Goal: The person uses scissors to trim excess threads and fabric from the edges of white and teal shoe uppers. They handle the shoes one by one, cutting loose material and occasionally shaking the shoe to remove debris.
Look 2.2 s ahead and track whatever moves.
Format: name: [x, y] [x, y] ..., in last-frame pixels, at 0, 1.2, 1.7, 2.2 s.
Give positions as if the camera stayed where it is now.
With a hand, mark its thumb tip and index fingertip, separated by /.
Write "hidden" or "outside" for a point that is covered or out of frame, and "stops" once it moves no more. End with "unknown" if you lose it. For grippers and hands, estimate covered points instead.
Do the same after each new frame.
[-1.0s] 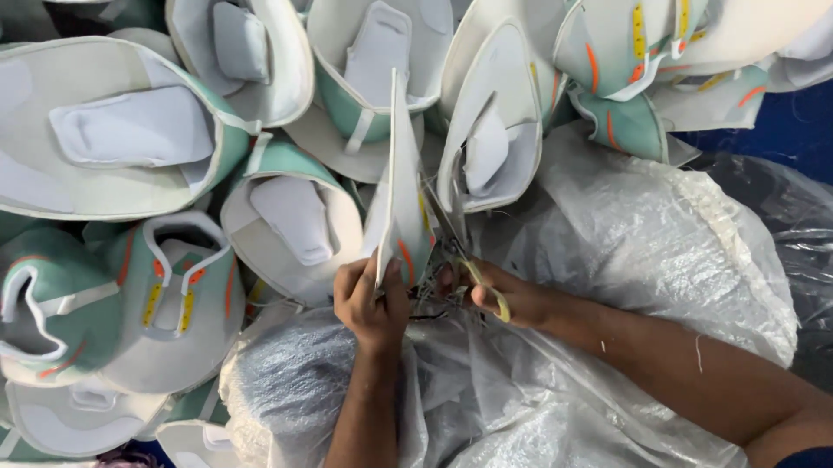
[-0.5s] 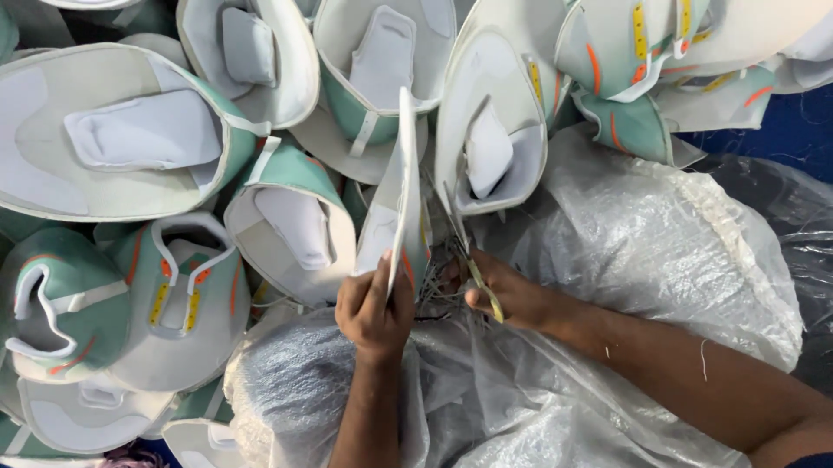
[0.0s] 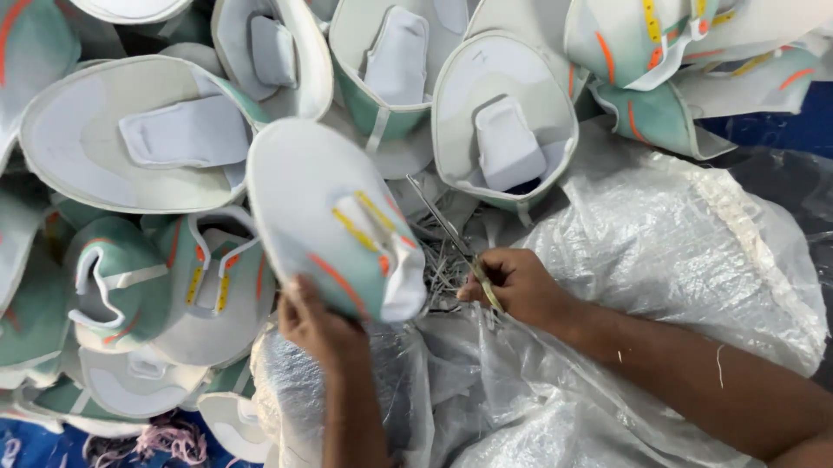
white and teal shoe upper: [333, 218] [437, 235] [441, 231] [436, 228]
scissors with yellow-green handles: [469, 256] [502, 212] [565, 210] [497, 305]
left hand: [299, 280]/[305, 270] [465, 275]/[431, 261] [426, 253]/[426, 246] [423, 251]/[424, 248]
right hand: [464, 295]/[474, 291] [484, 260]/[484, 249] [533, 266]/[542, 255] [545, 330]/[528, 365]

